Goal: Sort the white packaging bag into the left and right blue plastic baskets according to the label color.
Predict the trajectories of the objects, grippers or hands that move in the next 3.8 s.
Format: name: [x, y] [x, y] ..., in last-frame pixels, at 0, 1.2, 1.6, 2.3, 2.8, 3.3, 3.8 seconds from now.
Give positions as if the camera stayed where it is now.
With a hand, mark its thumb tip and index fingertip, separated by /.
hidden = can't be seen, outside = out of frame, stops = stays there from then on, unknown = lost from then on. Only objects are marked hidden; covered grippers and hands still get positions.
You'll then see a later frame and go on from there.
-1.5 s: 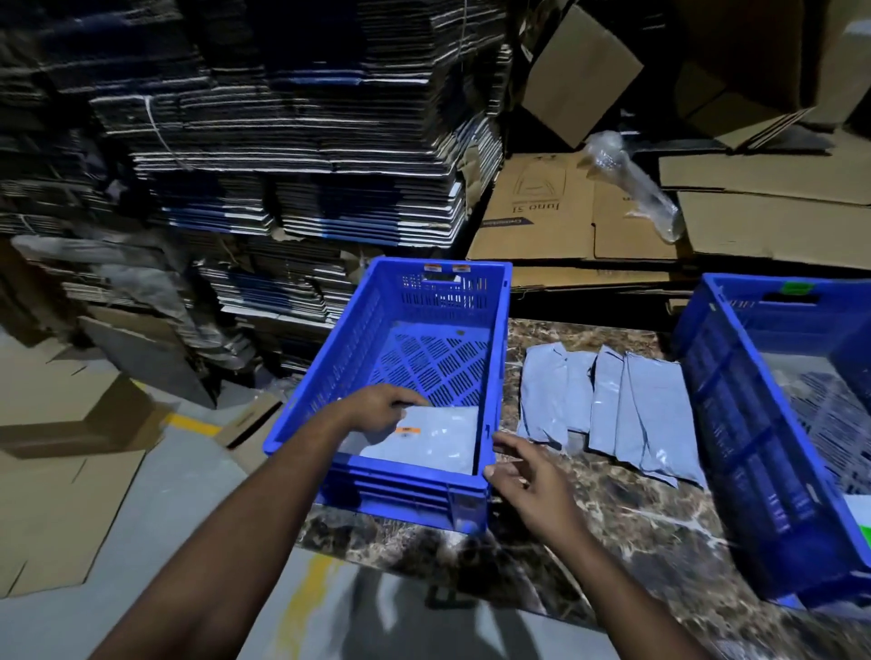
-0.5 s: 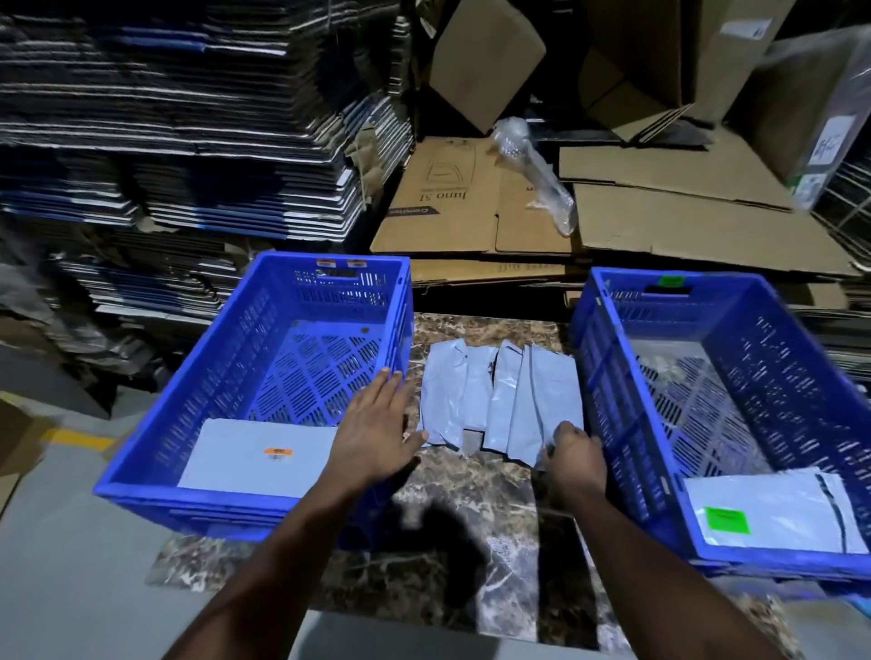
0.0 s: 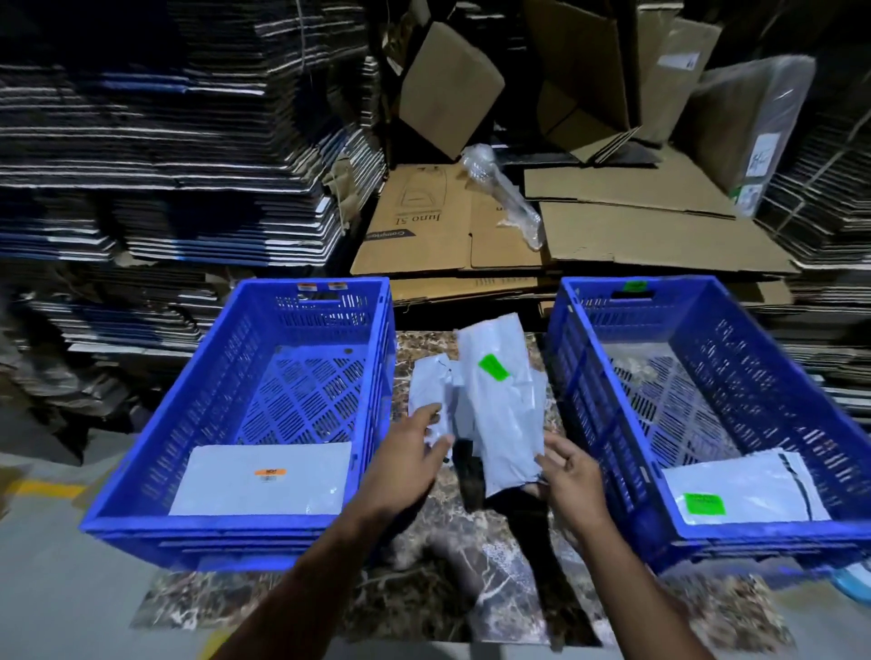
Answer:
white bag with green label: [501, 403] [508, 477] [577, 440] [718, 422] [723, 495] [750, 491] [750, 491]
left hand: [449, 433]/[442, 404] [486, 455]/[487, 434] [538, 472]/[524, 433] [647, 447]/[624, 399] [649, 448]/[629, 398] [556, 420]/[536, 370] [423, 440]/[400, 388]
right hand: [529, 458]/[527, 440] [514, 458]/[522, 454] [573, 459]/[573, 448] [762, 408]/[739, 404] [719, 476]/[715, 457] [689, 418]/[681, 401] [508, 455]/[527, 446]

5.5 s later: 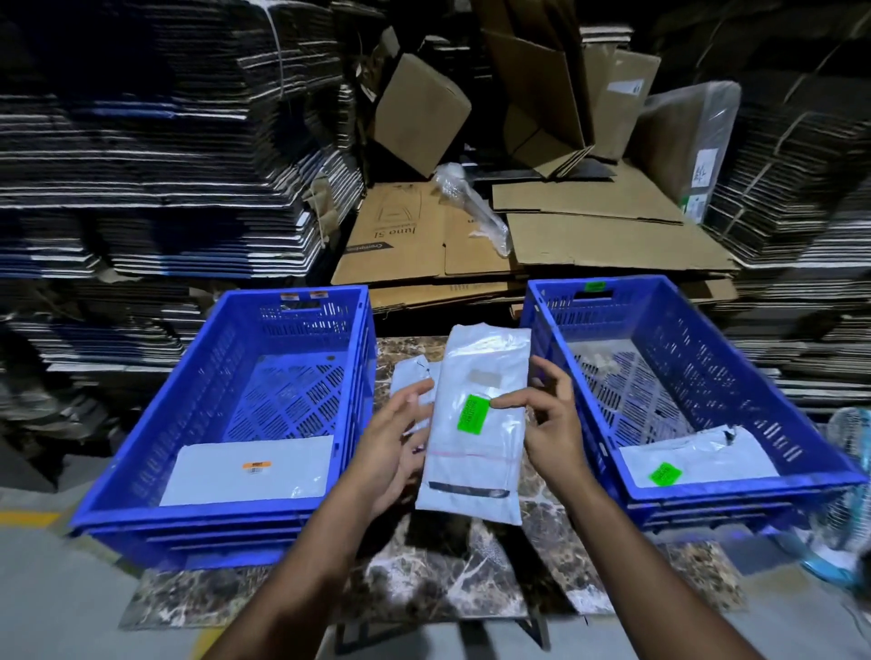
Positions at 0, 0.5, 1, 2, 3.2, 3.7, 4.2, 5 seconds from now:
white bag with green label and black strip: [476, 422] [473, 417] [617, 357] [685, 455] [702, 454] stops
wrinkled white bag with green label: [478, 394] [478, 394] [478, 394] [478, 394] [471, 400] [464, 405] [448, 416] [480, 423]
left hand: [426, 403]/[438, 391] [456, 447]/[448, 402] [550, 421]/[532, 371] [612, 434]/[592, 389] [407, 408]/[386, 367] [403, 406]/[385, 367] [450, 421]/[446, 406] [468, 444]/[460, 394]
right hand: [489, 413]/[493, 403] [498, 441]/[501, 406] [668, 367]/[655, 344] [691, 444]/[666, 428] [476, 434]/[492, 435] [469, 434]/[474, 434] [475, 449]/[476, 438] [521, 416]/[508, 400]

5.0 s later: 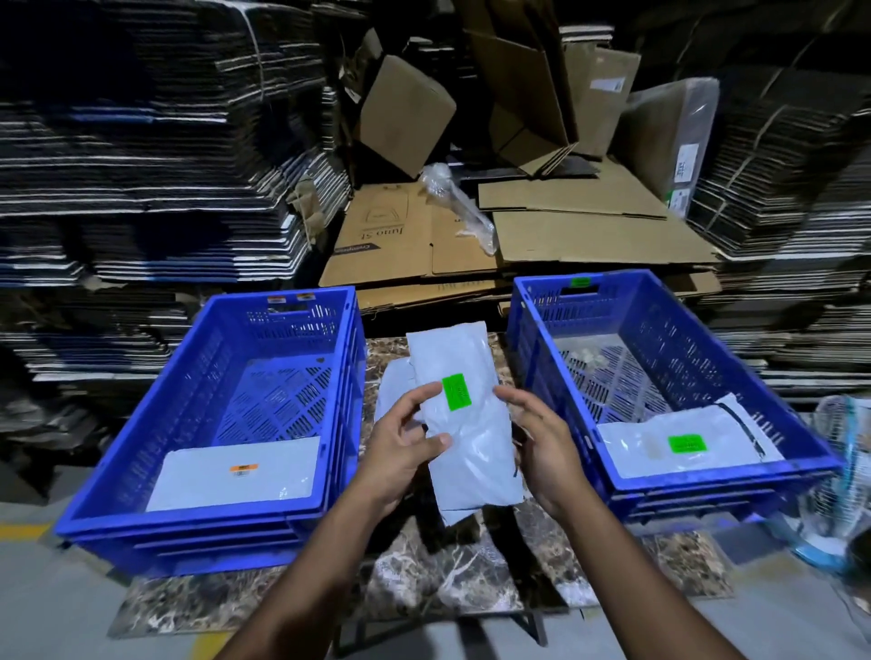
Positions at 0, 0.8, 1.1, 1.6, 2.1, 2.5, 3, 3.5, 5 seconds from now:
wrinkled white bag with green label: [463, 419] [605, 363] [668, 389] [669, 444] stops
crumpled white bag with orange label: [395, 385] [395, 385] [395, 385] [395, 385] [395, 385] [400, 389] [426, 400] [405, 426] [231, 458]
left hand: [452, 440]/[444, 391] [548, 419]/[532, 371] [604, 430]/[581, 381] [619, 455]/[591, 390] [479, 447]/[464, 405] [419, 435]/[400, 412] [428, 458]/[415, 423] [400, 410]/[391, 374] [184, 464]/[197, 433]
right hand: [504, 411]/[491, 395] [627, 366]/[642, 333] [716, 380]/[679, 353] [663, 428]/[650, 422] [550, 441]/[536, 424] [508, 481]/[495, 464] [445, 418]/[456, 401] [421, 430]/[416, 407] [287, 453]/[296, 451]

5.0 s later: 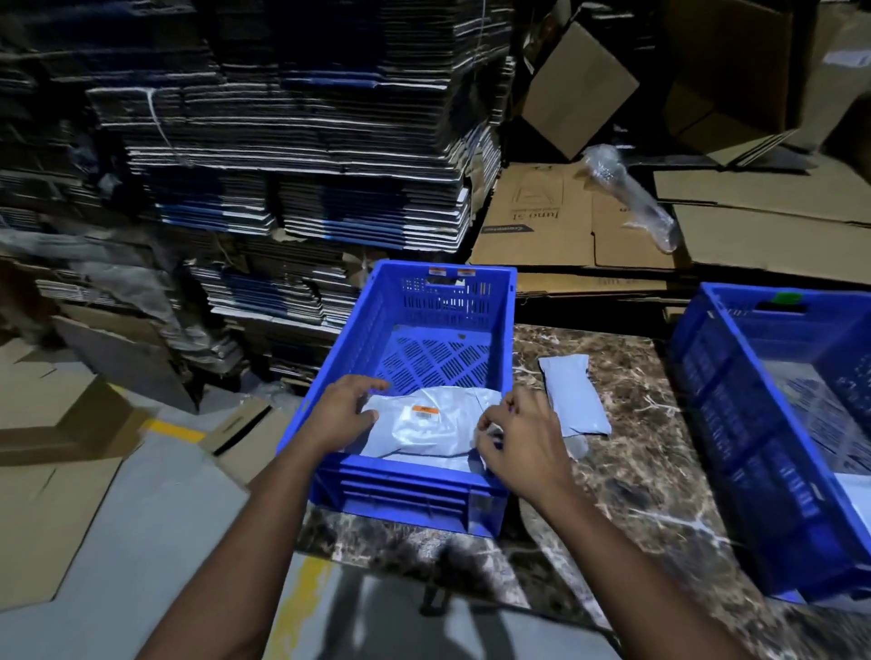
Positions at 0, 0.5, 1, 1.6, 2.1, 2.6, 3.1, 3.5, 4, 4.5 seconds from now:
crumpled white bag with orange label: [429, 422] [454, 434] [446, 431] stops
white bag with orange label and black stripe: [576, 395] [576, 395] [576, 395] [585, 389] [605, 408] [621, 420] [677, 426] [587, 348] [437, 360] [441, 405]
left hand: [374, 416]/[385, 389] [439, 406]/[440, 386] [549, 418]/[517, 374] [542, 422]/[523, 374] [544, 418]/[529, 376] [605, 418]/[586, 381] [657, 432]/[646, 410] [555, 355]/[557, 349] [420, 348]/[417, 349] [424, 392]/[427, 371]
right hand: [481, 428]/[485, 427] [565, 418]/[558, 413] [600, 451]/[575, 413] [576, 453]/[557, 420] [618, 441]/[624, 422] [639, 480]/[646, 472] [695, 440]/[689, 430] [639, 406]/[629, 405] [488, 421]/[497, 383] [488, 418]/[498, 380]

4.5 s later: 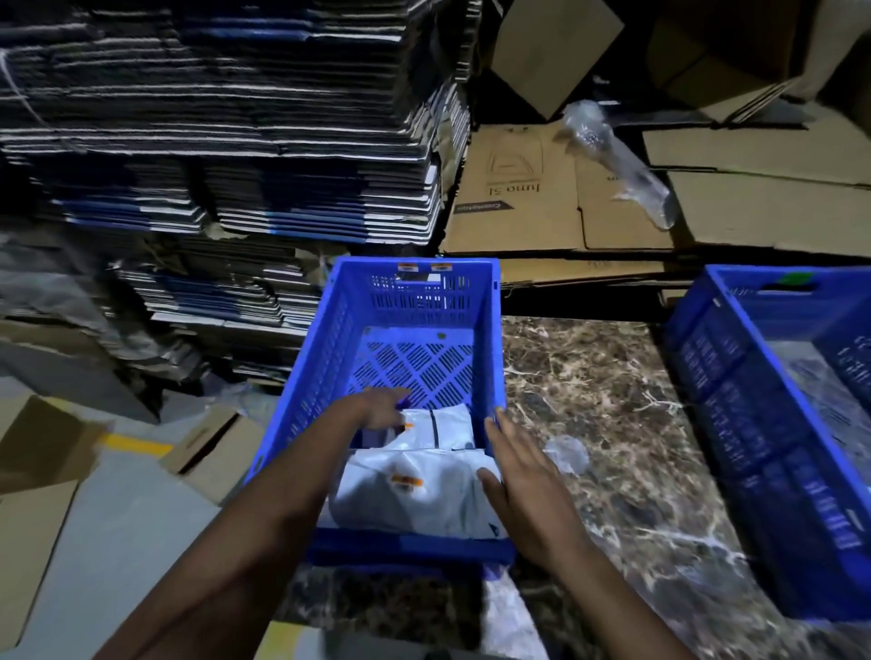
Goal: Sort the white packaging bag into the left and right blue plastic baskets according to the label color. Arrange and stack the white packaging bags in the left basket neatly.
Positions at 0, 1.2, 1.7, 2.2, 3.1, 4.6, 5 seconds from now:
blue plastic basket with orange tags: [392, 408] [392, 408] [421, 419] [462, 430] [528, 449] stops
white bag with orange label and black stripe: [425, 430] [446, 449] [446, 449] [446, 449] [502, 473] [503, 417] [498, 423]
left hand: [404, 418]/[405, 389] [576, 437]/[553, 397] [346, 406]/[341, 374] [352, 438]/[364, 384] [450, 416]/[439, 359] [469, 346]/[476, 364] [491, 356]/[478, 340]
right hand: [483, 466]/[491, 413] [685, 510]/[681, 441] [505, 444]/[515, 397] [570, 476]/[563, 419] [528, 490]/[523, 462] [524, 373]/[525, 402] [544, 346]/[532, 366]

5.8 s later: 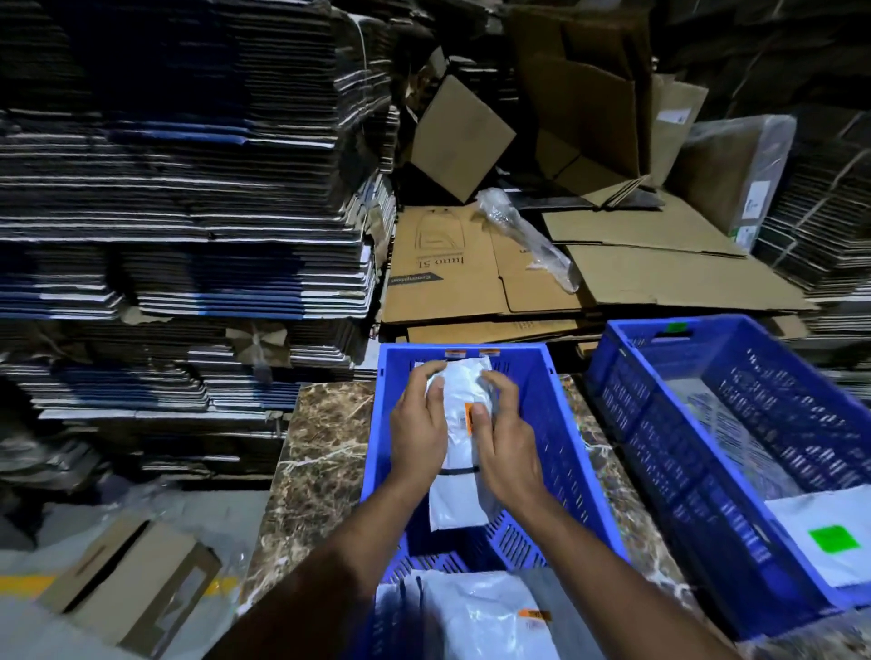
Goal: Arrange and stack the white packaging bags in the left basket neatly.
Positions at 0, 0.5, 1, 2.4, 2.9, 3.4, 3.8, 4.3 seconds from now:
white bag with orange label and black stripe: [459, 442] [463, 408] [474, 408] [419, 451] [417, 447] [418, 443] [417, 444] [415, 450]
left hand: [436, 379]/[444, 369] [453, 366]/[448, 342] [471, 419]/[459, 368] [385, 427]/[375, 389] [394, 427]/[383, 390] [398, 426]/[383, 389] [393, 432]/[384, 393] [383, 428]/[380, 386]
right hand: [477, 401]/[483, 378] [480, 394]/[479, 365] [489, 411]/[490, 371] [428, 463]/[431, 437] [393, 444]/[403, 416] [393, 444]/[399, 414] [407, 454]/[421, 425] [411, 447]/[424, 414]

